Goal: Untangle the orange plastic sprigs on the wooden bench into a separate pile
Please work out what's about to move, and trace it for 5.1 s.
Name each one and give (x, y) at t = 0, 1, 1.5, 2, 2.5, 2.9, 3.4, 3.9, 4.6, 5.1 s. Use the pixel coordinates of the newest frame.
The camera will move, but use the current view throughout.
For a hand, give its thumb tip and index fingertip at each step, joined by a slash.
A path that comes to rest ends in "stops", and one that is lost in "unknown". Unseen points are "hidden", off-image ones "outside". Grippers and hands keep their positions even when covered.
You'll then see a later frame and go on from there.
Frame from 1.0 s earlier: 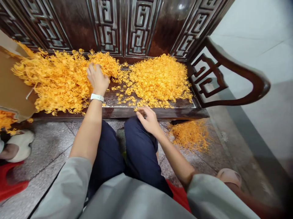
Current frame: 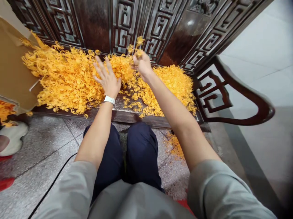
orange plastic flower sprig: (128, 68) (170, 68) (199, 82) (198, 117) (264, 163) outside (209, 104) (187, 107) (184, 110) (181, 106)
left hand: (122, 78)/(108, 61) (128, 80)/(116, 67) (126, 80)/(114, 70) (120, 80)/(113, 72) (152, 71)/(144, 72) (131, 79)/(122, 71) (197, 116)/(190, 109) (191, 111)/(185, 107) (189, 105)/(175, 112) (185, 100)/(170, 106)

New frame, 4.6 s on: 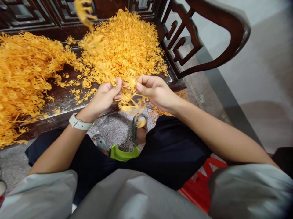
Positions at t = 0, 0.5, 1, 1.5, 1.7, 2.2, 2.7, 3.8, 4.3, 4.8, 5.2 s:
orange plastic flower sprig: (125, 88) (117, 85) (123, 87) (123, 95) (106, 98) (123, 83) (118, 82) (120, 96) (98, 103) (109, 100) (115, 99)
left hand: (126, 78)/(119, 94) (117, 73)/(107, 89) (124, 79)/(108, 95) (126, 94)/(106, 98) (123, 88)/(119, 92) (115, 74)/(119, 82) (119, 90)/(103, 96) (124, 94)/(120, 98) (102, 93)/(101, 96) unknown
right hand: (130, 84)/(140, 90) (130, 100)/(131, 96) (132, 82)/(141, 92) (125, 104)/(146, 98) (131, 98)/(145, 93) (145, 87)/(149, 84) (135, 87)/(147, 88) (151, 63)/(155, 75) (177, 52)/(180, 59) (151, 41)/(154, 28) (114, 77)/(117, 81)

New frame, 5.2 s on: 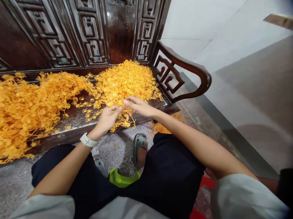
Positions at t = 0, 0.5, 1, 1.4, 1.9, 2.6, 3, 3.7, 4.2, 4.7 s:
orange plastic flower sprig: (123, 117) (135, 122) (133, 126) (136, 128) (136, 130) (122, 122) (126, 128) (121, 122) (118, 120) (118, 121)
left hand: (125, 107)/(121, 114) (135, 116)/(134, 124) (134, 120)/(133, 127) (139, 125)/(132, 133) (138, 128)/(131, 135) (127, 116)/(119, 123) (130, 125)/(121, 130) (120, 120)/(113, 126) (120, 115)/(115, 120) (119, 113)/(120, 118)
right hand: (124, 101)/(125, 103) (138, 94)/(143, 98) (152, 89)/(153, 91) (121, 102)/(127, 107) (139, 85)/(144, 91) (144, 86)/(143, 93) (123, 94)/(127, 101) unknown

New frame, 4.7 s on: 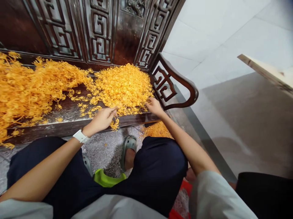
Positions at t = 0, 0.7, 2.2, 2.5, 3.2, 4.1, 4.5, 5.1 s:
orange plastic flower sprig: (114, 119) (112, 131) (113, 129) (114, 121) (100, 119) (107, 108) (118, 112) (120, 113)
left hand: (116, 111)/(117, 116) (126, 122)/(119, 129) (120, 114)/(114, 125) (111, 106)/(112, 107) (97, 90)/(101, 98) (92, 76)/(97, 88) (116, 95)/(115, 99) (120, 106)/(113, 108)
right hand: (145, 103)/(145, 102) (117, 117)/(122, 119) (135, 88)/(138, 89) unknown

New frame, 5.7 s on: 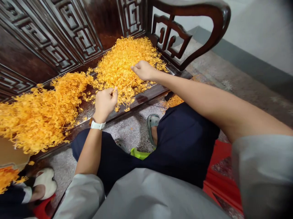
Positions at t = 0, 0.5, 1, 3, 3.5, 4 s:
orange plastic flower sprig: (121, 99) (110, 108) (118, 103) (128, 91) (93, 100) (107, 101)
left hand: (117, 89)/(110, 100) (105, 95)/(99, 108) (110, 90)/(105, 103) (125, 94)/(123, 103) (89, 95)/(99, 106) (101, 95)/(107, 105)
right hand: (129, 69)/(138, 73) (161, 62)/(164, 68) (140, 23)/(139, 29) (132, 60)/(137, 63) (149, 74)/(154, 74) (137, 31)/(133, 53)

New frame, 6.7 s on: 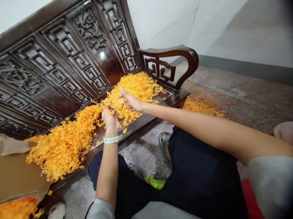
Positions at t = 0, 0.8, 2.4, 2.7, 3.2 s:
orange plastic flower sprig: (108, 105) (110, 110) (103, 124) (107, 132) (109, 128)
left hand: (108, 103)/(110, 108) (110, 102)/(115, 110) (94, 120)/(95, 129) (101, 120)/(102, 127) (107, 126)/(110, 131)
right hand: (118, 88)/(118, 100) (124, 99)/(126, 99) (139, 83)/(136, 92) (131, 96)/(130, 94) (109, 118)/(112, 120)

